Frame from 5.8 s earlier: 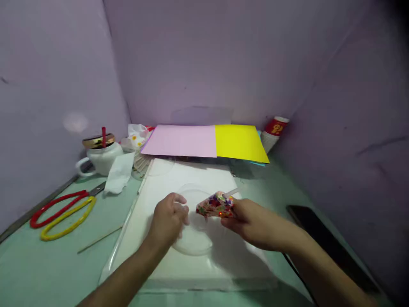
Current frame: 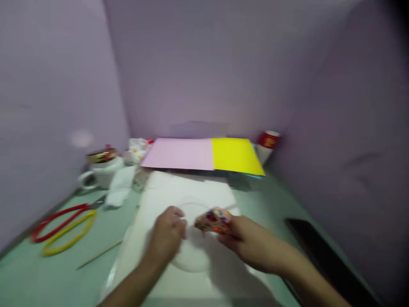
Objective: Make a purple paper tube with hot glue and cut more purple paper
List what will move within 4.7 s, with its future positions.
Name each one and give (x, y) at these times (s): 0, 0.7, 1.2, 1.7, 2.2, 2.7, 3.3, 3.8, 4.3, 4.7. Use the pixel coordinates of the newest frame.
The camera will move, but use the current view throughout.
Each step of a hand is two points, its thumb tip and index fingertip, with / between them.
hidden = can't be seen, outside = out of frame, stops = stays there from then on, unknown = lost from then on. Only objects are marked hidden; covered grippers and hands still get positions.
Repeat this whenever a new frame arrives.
floral hot glue gun: hidden (237, 222) (236, 221) (236, 218) (242, 213) (230, 216) (239, 231) (236, 210) (237, 214) (218, 228)
clear round plastic lid: (192, 233) (213, 228) (213, 228) (215, 225) (214, 215) (219, 207) (218, 215) (216, 209) (211, 204) (195, 199)
left hand: (212, 222)/(211, 217) (206, 223)/(205, 216) (207, 220)/(204, 215) (209, 219)/(206, 215) (209, 218)/(205, 213) (192, 231)/(209, 227) (205, 250)/(211, 235) (191, 234)/(207, 226) (189, 233)/(202, 224) (189, 209)/(188, 202)

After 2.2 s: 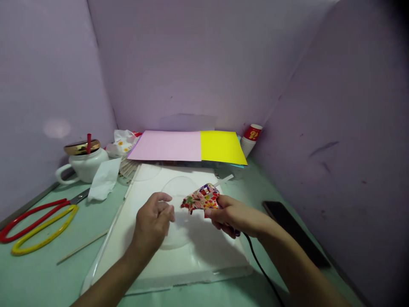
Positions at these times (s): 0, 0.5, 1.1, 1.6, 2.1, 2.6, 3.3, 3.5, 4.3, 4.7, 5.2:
floral hot glue gun: (203, 200) (191, 202) (199, 215) (196, 197) (197, 200) (180, 215) (186, 203) (170, 199) (198, 200) (189, 207) (189, 216)
clear round plastic lid: (178, 205) (180, 195) (176, 201) (175, 195) (174, 193) (157, 190) (156, 191) (160, 190) (170, 188) (168, 187) (165, 189)
left hand: (173, 207)/(170, 203) (151, 221)/(169, 214) (159, 234)/(168, 220) (148, 222)/(164, 212) (149, 223)/(163, 212) (151, 199)/(150, 193) (157, 208)/(171, 204) unknown
right hand: (205, 214)/(216, 222) (203, 205)/(210, 227) (193, 223)/(190, 217) (199, 211)/(196, 225) (192, 216)/(189, 226) (186, 224)/(185, 223) (191, 222)/(197, 237) (171, 217)/(176, 227) (188, 212)/(184, 211) (195, 216)/(189, 209) (192, 222)/(188, 214)

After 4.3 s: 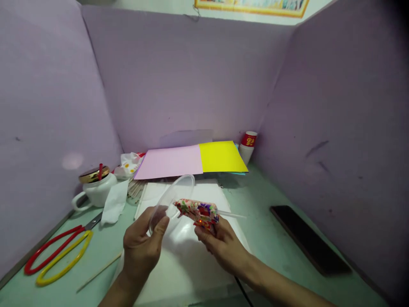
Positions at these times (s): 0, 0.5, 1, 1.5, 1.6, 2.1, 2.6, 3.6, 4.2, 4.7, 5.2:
floral hot glue gun: (200, 213) (192, 222) (193, 231) (191, 220) (190, 228) (239, 178) (217, 191) (224, 219) (227, 226) (236, 224) (211, 225)
clear round plastic lid: (173, 205) (171, 203) (168, 206) (175, 222) (179, 224) (162, 210) (180, 220) (181, 226) (186, 228) (196, 227) (173, 224)
left hand: (163, 216)/(163, 211) (170, 217)/(164, 209) (164, 221)/(165, 214) (154, 237)/(165, 219) (155, 237)/(167, 220) (141, 220)/(152, 206) (154, 225)/(174, 216) (177, 219)/(175, 218) (179, 223)/(176, 219) (180, 223)/(175, 219) (170, 216)/(170, 218)
right hand: (192, 226)/(188, 226) (199, 229)/(193, 223) (196, 235)/(192, 228) (198, 226)/(203, 251) (195, 227)/(202, 258) (233, 192)/(232, 204) (214, 200)/(205, 196) (222, 234)/(217, 232) (217, 240)/(203, 218) (217, 236)/(209, 238) (216, 239)/(211, 238)

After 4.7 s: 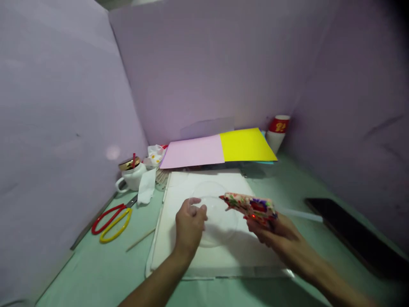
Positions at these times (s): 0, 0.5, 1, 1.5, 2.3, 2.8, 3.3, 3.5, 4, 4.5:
floral hot glue gun: (252, 209) (226, 210) (233, 212) (232, 213) (233, 215) (230, 213) (239, 210) (243, 208) (235, 206) (236, 206)
clear round plastic lid: (210, 211) (189, 207) (200, 206) (203, 205) (202, 206) (201, 207) (206, 210) (208, 211) (199, 213) (202, 214)
left hand: (195, 206)/(191, 204) (185, 200)/(185, 203) (190, 205)/(191, 205) (191, 208)/(191, 205) (192, 209)/(192, 206) (190, 205)/(192, 205) unknown
right hand: (231, 218)/(224, 221) (230, 223)/(225, 221) (230, 226)/(217, 207) (230, 225)/(217, 205) (229, 230)/(219, 206) (227, 226)/(216, 206) unknown

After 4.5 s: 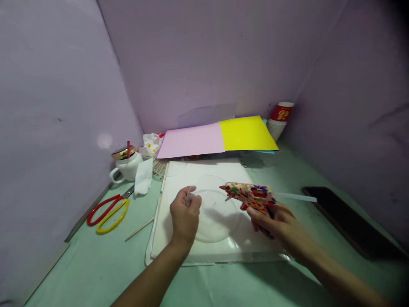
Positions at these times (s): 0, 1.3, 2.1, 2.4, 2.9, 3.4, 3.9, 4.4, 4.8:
floral hot glue gun: (251, 196) (248, 203) (248, 203) (246, 203) (246, 199) (243, 201) (259, 195) (275, 187) (291, 180)
clear round plastic lid: (214, 203) (217, 193) (216, 193) (219, 195) (218, 191) (232, 194) (234, 195) (184, 167) (205, 178)
left hand: (199, 196)/(194, 189) (204, 201)/(197, 189) (207, 202)/(200, 190) (207, 203)/(203, 191) (208, 205)/(207, 192) (221, 220)/(231, 212) (218, 213)/(226, 208) (179, 181)/(172, 175) (190, 183)/(183, 179)
right hand: (246, 208)/(254, 225) (244, 214)/(230, 195) (244, 214)/(230, 198) (244, 214)/(229, 200) (244, 209)/(239, 218) (248, 211)/(253, 233) unknown

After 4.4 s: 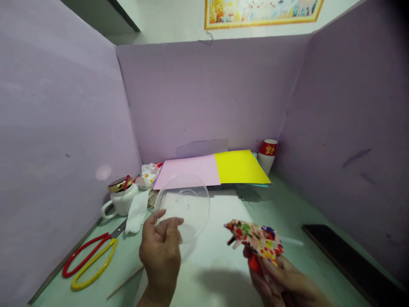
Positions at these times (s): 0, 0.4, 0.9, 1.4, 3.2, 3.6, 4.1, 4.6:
floral hot glue gun: (273, 230) (287, 223) (272, 225) (263, 228) (274, 224) (267, 224) (256, 245) (248, 265)
clear round plastic lid: (183, 207) (199, 220) (211, 230) (221, 247) (218, 221) stops
clear round plastic lid: (167, 200) (167, 200) (167, 200) (167, 200) (166, 202) (189, 256) (211, 271) (211, 260)
left hand: (177, 221)/(169, 214) (187, 223)/(180, 217) (202, 225)/(192, 220) (203, 238)/(205, 225) (156, 194)/(157, 198) (175, 247)/(169, 253) (200, 255)/(192, 270) (196, 256)/(193, 277)

